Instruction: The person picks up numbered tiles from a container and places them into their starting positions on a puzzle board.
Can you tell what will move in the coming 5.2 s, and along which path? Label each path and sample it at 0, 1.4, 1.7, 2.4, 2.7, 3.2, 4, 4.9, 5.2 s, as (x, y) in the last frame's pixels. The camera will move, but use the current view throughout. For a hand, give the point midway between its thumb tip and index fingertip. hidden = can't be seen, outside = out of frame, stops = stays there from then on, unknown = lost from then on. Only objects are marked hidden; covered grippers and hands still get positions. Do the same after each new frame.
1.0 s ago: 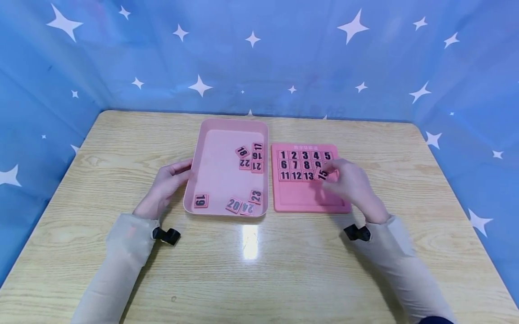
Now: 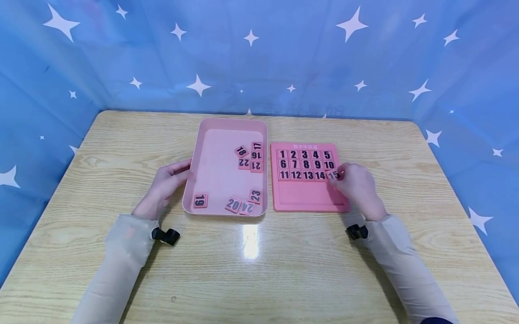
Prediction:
pink number 16 tile: (256, 155) (256, 155) (256, 155) (256, 154) (256, 154) (256, 155) (266, 150) (292, 191) (293, 192)
right hand: (340, 178) (297, 152) (267, 149) (263, 154) (262, 155) (262, 156) (269, 154) (299, 194) (300, 194)

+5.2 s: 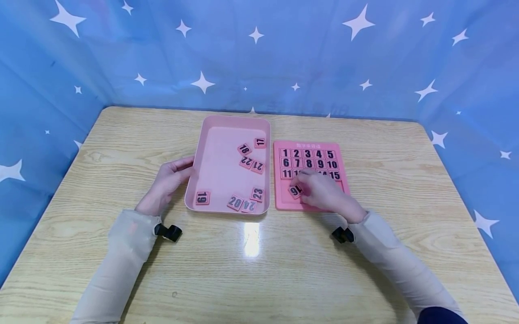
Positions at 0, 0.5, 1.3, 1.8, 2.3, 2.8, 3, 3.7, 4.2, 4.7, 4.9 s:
right hand: (303, 193) (302, 193) (304, 190) (301, 189) (297, 188) (296, 184) (287, 163) (264, 141) (266, 143) (266, 146) (262, 145)

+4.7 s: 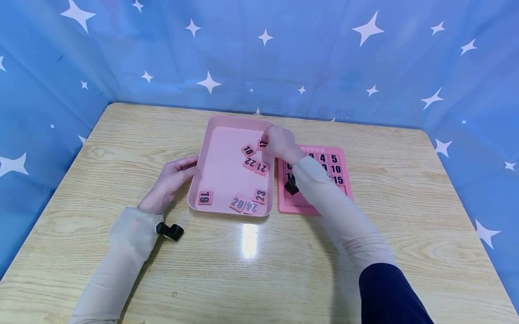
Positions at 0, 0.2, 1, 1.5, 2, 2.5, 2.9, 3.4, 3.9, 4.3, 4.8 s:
pink number 17 tile: (263, 144) (263, 143) (301, 173) (308, 194) (308, 193) (304, 190) stops
right hand: (270, 147) (267, 146) (306, 174) (314, 196) (317, 198) (316, 197) (314, 196) (282, 153) (256, 154) stops

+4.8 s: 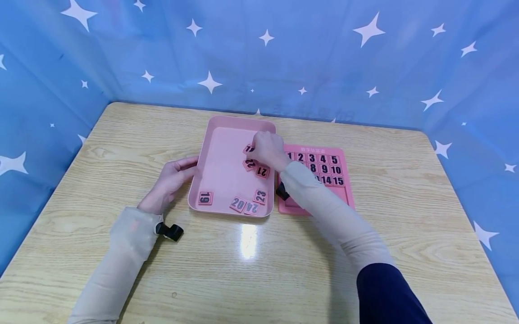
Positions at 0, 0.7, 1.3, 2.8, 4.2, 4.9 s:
pink number 18 tile: (249, 149) (265, 150) (311, 179) (316, 190) stops
right hand: (257, 155) (268, 154) (317, 181) (323, 189) (212, 193) (213, 199)

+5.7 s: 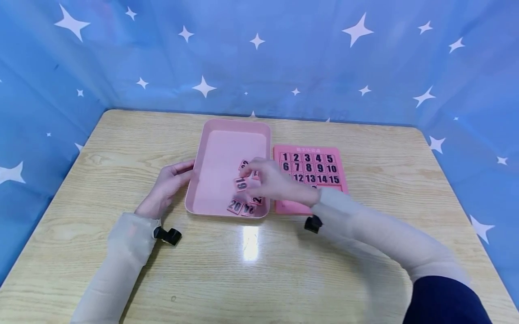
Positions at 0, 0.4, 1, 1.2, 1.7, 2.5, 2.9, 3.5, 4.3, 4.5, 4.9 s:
pink number 19 tile: (241, 184) (294, 179) (327, 193) (329, 194) (326, 195) (325, 190) stops
right hand: (249, 186) (303, 182) (337, 194) (336, 196) (335, 195) (334, 196) (335, 195) (335, 195) (334, 191) (335, 192) (333, 188)

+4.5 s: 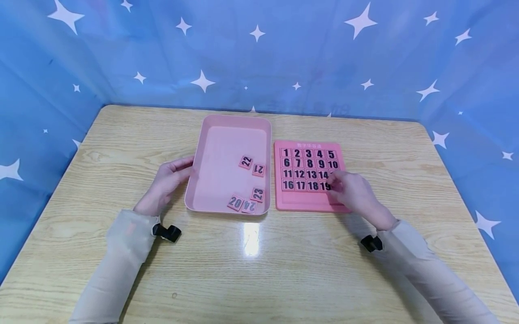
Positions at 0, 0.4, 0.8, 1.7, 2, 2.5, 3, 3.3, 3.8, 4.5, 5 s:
pink number 20 tile: (235, 202) (235, 202) (235, 202) (234, 203) (234, 202) (254, 190) (329, 181) (340, 187) stops
right hand: (336, 189) (334, 185) (288, 175) (240, 203) (241, 203) (263, 191) (338, 184) (347, 188) (348, 190) (343, 183) (285, 169)

